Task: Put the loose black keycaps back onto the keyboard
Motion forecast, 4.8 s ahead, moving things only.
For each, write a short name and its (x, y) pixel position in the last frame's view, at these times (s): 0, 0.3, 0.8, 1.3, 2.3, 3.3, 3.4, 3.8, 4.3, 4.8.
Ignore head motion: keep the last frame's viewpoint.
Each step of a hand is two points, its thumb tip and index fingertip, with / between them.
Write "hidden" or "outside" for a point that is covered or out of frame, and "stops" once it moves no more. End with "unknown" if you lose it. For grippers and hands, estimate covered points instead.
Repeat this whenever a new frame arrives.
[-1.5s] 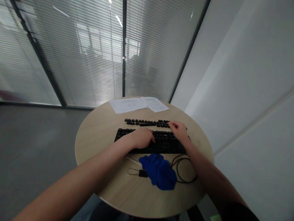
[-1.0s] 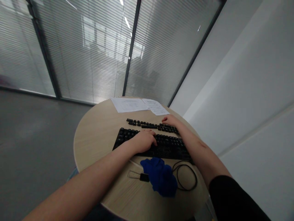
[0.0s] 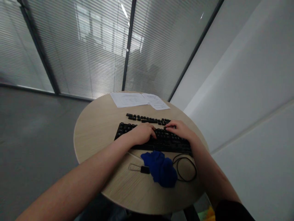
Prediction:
black keycap: (165, 128) (162, 135) (160, 136) (161, 137) hidden hidden hidden hidden hidden hidden
black keycap: (163, 120) (163, 120) (163, 120) (163, 120) (163, 120) (163, 120) (162, 119) (161, 117) (170, 129) (161, 137)
left hand: (149, 134)/(156, 138) (148, 132)/(156, 136) (151, 137)/(159, 138) (153, 137)/(160, 139) (153, 136)/(159, 139) (153, 138)/(159, 141) (154, 138)/(159, 141) (152, 138)/(158, 140) stops
right hand: (166, 128)/(164, 127) (162, 138)/(160, 137) (161, 140)/(159, 139) (161, 140)/(159, 139) (168, 126)/(167, 125) (163, 119)/(162, 118) (162, 118)/(162, 119) (161, 116)/(161, 116) (171, 129)/(168, 128) (164, 138)/(161, 137)

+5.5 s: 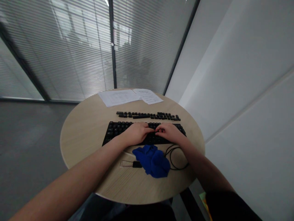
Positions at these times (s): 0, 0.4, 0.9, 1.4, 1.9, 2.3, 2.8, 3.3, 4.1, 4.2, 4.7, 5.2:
black keycap: (159, 114) (159, 114) (159, 114) (159, 113) (158, 110) (164, 126) (160, 130) (159, 131) (161, 131) (161, 131) stops
left hand: (147, 133)/(154, 132) (152, 138)/(157, 132) (153, 137)/(156, 133) (153, 139)/(156, 134) (153, 139)/(156, 134) (151, 133)/(153, 130) (148, 131)/(152, 127) (148, 132)/(152, 128) (154, 136)/(159, 131) stops
right hand: (156, 134)/(155, 132) (164, 124)/(162, 124) (166, 113)/(164, 113) (161, 113)/(160, 113) (160, 110)/(158, 109) (165, 127)/(163, 126) (162, 132)/(160, 131) (161, 134)/(159, 134) (163, 134)/(160, 131) (163, 134)/(160, 132) (164, 133)/(161, 134) (165, 133)/(162, 133)

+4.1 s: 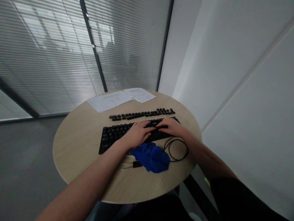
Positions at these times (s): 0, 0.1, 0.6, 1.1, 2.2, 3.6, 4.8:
left hand: (150, 134)/(155, 129) (150, 134)/(155, 129) (149, 133)/(155, 129) (149, 133)/(154, 129) (147, 130)/(153, 126) (146, 131)/(153, 130) (142, 125)/(147, 121)
right hand: (159, 130)/(156, 128) (159, 130)/(156, 129) (160, 129)/(157, 130) (161, 129)/(158, 130) (165, 125)/(159, 128) (166, 126)/(160, 128) (164, 128)/(157, 129)

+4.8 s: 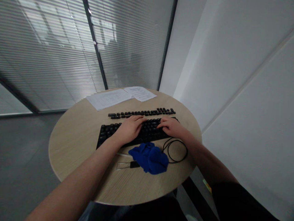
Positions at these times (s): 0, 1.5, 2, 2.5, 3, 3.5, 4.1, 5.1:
black keycap: hidden (158, 109) (156, 106) (166, 121) (172, 123) (171, 124) stops
left hand: (141, 124)/(146, 120) (137, 126)/(144, 124) (137, 126)/(144, 124) (138, 125)/(143, 124) stops
right hand: (164, 128)/(157, 129) (158, 109)/(158, 109) (156, 107)/(155, 106) (167, 122)/(165, 120) (172, 124)/(171, 122) (173, 126)/(171, 125) (173, 126)/(171, 125) (172, 127)/(173, 127)

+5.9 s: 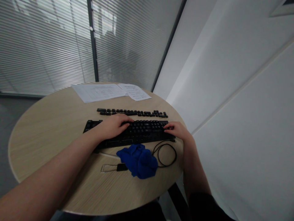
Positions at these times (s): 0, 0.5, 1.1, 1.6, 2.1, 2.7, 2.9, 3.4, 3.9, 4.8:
black keycap: hidden hidden (154, 111) (154, 111) (154, 111) (153, 111) (153, 110) (167, 128) stops
right hand: (165, 131)/(163, 129) (165, 131)/(163, 131) (164, 131)/(164, 133) (160, 110)/(158, 110) (155, 111)/(154, 110) (154, 111)/(153, 110) (154, 109)/(153, 108) (169, 129)/(167, 127) (168, 130)/(165, 129) (168, 130)/(166, 129)

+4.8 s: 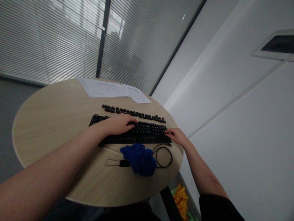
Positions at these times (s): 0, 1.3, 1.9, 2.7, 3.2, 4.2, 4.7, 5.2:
black keycap: (157, 116) (157, 116) (156, 115) (170, 134) (168, 134) (167, 134) stops
right hand: (166, 135)/(164, 133) (166, 128)/(163, 128) (157, 116)/(157, 116) (170, 134)/(170, 134) (169, 134)/(167, 134) stops

